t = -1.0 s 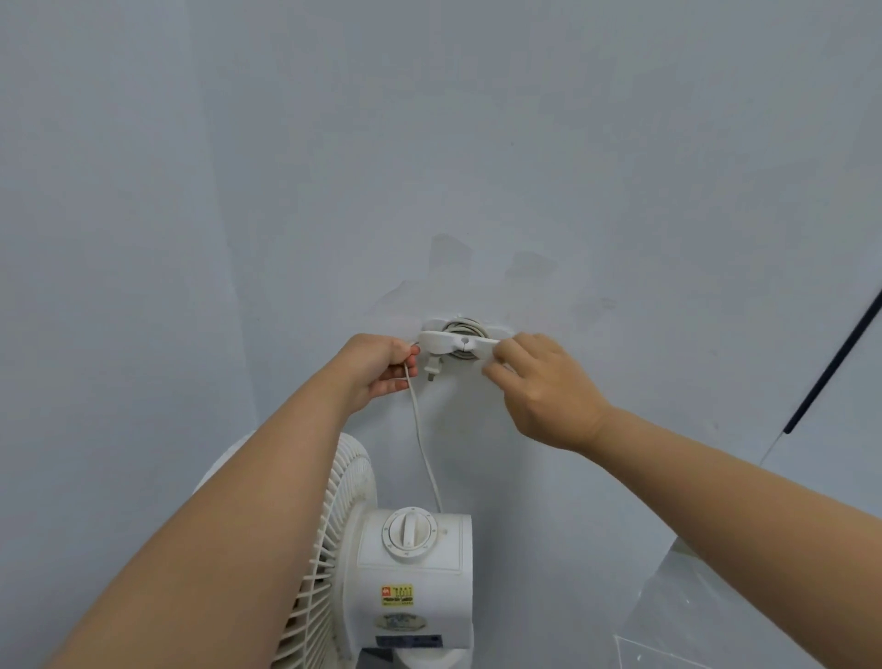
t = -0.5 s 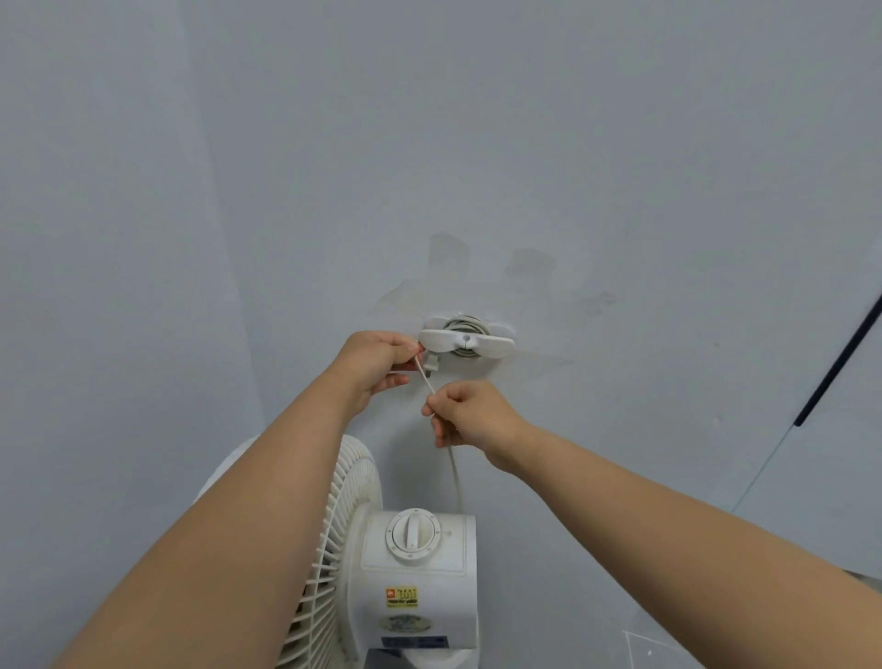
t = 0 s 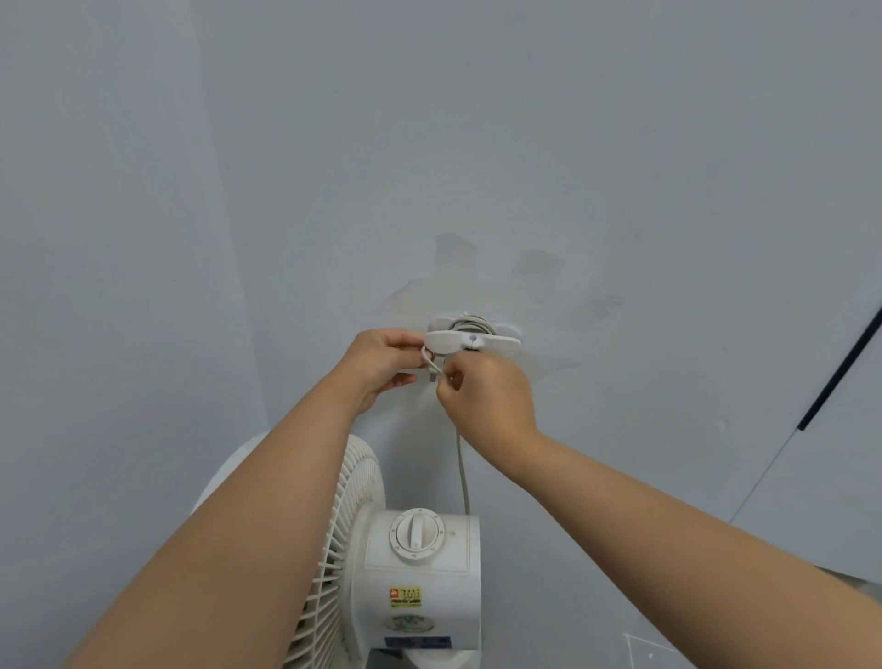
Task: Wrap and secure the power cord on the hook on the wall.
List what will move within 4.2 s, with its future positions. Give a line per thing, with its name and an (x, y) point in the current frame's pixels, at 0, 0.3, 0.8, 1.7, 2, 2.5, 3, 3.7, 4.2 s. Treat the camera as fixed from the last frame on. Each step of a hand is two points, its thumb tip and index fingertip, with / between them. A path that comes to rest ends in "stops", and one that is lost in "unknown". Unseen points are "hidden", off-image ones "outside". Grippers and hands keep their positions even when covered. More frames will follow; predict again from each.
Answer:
white power cord: (441, 375) (435, 365) (426, 358) (433, 352) (433, 354) (440, 352) (478, 360) (474, 390) (465, 375)
left hand: (429, 361)/(436, 344) (421, 357)/(429, 336) (427, 364)/(434, 350) (413, 342)/(428, 347) (420, 357)/(426, 358) (434, 348)/(436, 340) (429, 349)/(431, 349) (442, 343)/(448, 343) (433, 341)/(445, 346)
right hand: (449, 371)/(452, 383) (460, 370)/(454, 368) (453, 359)/(443, 359) (462, 365)/(458, 367) (461, 376)/(459, 374) (470, 351)/(465, 366) (494, 357)/(505, 379) (479, 416)/(482, 429) (465, 384)/(473, 407)

